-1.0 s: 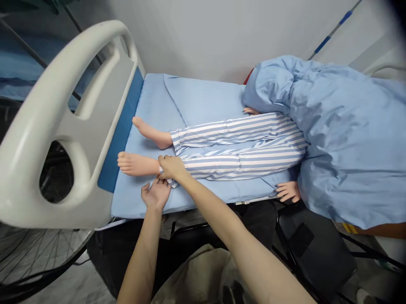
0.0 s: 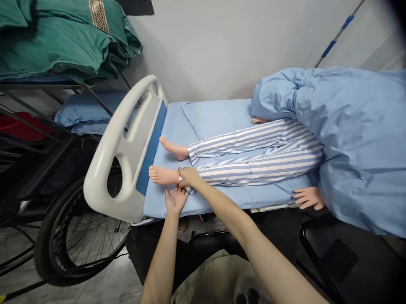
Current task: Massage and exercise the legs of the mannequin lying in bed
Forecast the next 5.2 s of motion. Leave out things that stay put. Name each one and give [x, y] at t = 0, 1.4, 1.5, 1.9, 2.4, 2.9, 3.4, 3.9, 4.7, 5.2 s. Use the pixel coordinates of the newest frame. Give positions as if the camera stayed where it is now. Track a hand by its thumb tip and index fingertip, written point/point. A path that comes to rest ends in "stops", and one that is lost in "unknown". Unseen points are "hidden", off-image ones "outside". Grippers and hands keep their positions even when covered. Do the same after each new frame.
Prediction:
mannequin leg in striped pajamas: [233, 141] [233, 141] [233, 141] [233, 141] [234, 139] [234, 134] [239, 135] [250, 111] [249, 114] [239, 137]
left hand: [166, 188]/[178, 182] [186, 169]/[187, 166] [187, 161]/[188, 158] [206, 150]/[203, 140] [196, 153]/[194, 145] [193, 146]/[191, 137] [195, 152]/[192, 143] [204, 145]/[200, 136] [199, 148]/[196, 139] [195, 154]/[193, 146]
right hand: [179, 187]/[178, 177] [178, 185]/[179, 182] [179, 185]/[178, 178] [222, 153]/[219, 153] [225, 157]/[225, 159] [238, 146]/[238, 143] [261, 134]/[256, 130] [280, 130]/[273, 126] [277, 129]/[270, 124] unknown

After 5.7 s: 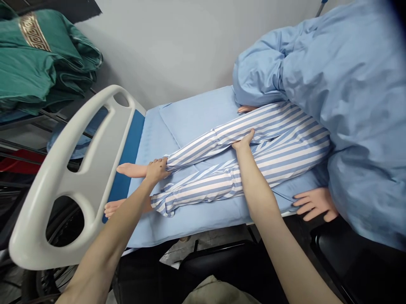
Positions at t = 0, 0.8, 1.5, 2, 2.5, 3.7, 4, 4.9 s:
mannequin leg in striped pajamas: [217, 139] [228, 103] [225, 105] [217, 138] [218, 140] [229, 103] [227, 105] [219, 138]
left hand: [171, 173]/[169, 161] [187, 162]/[182, 152] [187, 161]/[181, 154] [167, 169]/[166, 160] [167, 168]/[165, 161] [187, 161]/[183, 152] [186, 163]/[181, 154] [167, 169]/[168, 160]
right hand: [253, 128]/[241, 125] [266, 123]/[254, 118] [261, 121]/[251, 118] [242, 127]/[238, 125] [239, 127]/[235, 127] [264, 118]/[251, 113] [262, 119]/[248, 115] [244, 130]/[236, 125]

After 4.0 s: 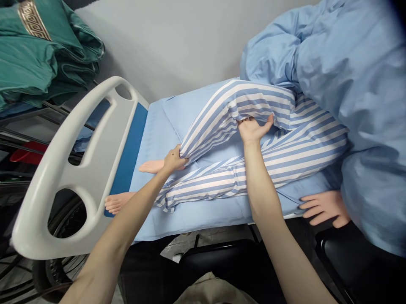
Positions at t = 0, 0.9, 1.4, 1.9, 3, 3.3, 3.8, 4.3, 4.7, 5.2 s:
mannequin leg in striped pajamas: [232, 98] [222, 134] stops
mannequin leg in striped pajamas: [234, 178] [234, 178] [234, 178] [234, 178] [238, 180] [239, 174] [250, 171] [261, 165] [262, 165] [256, 168]
left hand: [187, 159]/[183, 150] [169, 165]/[170, 155] [173, 169]/[169, 156] [187, 190]/[184, 183] [172, 197]/[172, 181] [172, 200]/[173, 179] [181, 200]/[181, 183] [176, 197]/[173, 176] [181, 197]/[177, 180] [176, 198]/[177, 183]
right hand: [271, 114]/[255, 110] [250, 126]/[241, 120] [248, 126]/[241, 121] [254, 140]/[254, 137] [233, 214]/[222, 208] [272, 182]/[263, 175] [294, 182]/[280, 169] [324, 183]/[307, 166] [318, 186]/[312, 171] [307, 184]/[288, 168]

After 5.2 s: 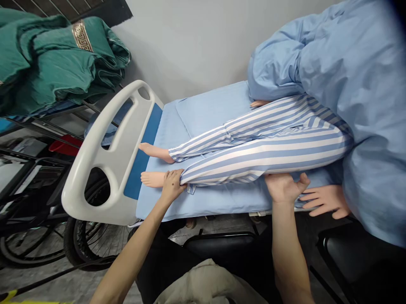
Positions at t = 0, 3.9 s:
mannequin leg in striped pajamas: [257, 158] [238, 168]
left hand: [183, 184]/[185, 171] [176, 179]/[176, 173]
right hand: [302, 170]/[285, 157] [276, 170]/[269, 160]

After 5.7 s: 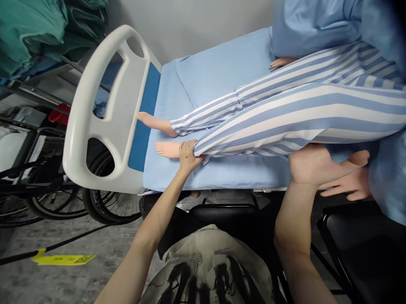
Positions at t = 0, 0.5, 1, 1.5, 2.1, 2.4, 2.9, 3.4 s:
mannequin leg in striped pajamas: [306, 117] [306, 120] [293, 123] [259, 138] [246, 144] [246, 145] [243, 145] [234, 148]
right hand: [367, 150]/[357, 138] [340, 147]/[336, 140] [311, 152]/[309, 149] [290, 154]/[291, 141] [278, 155]/[278, 143] [277, 155]/[277, 144] [275, 156]/[276, 144] [268, 159]/[272, 158]

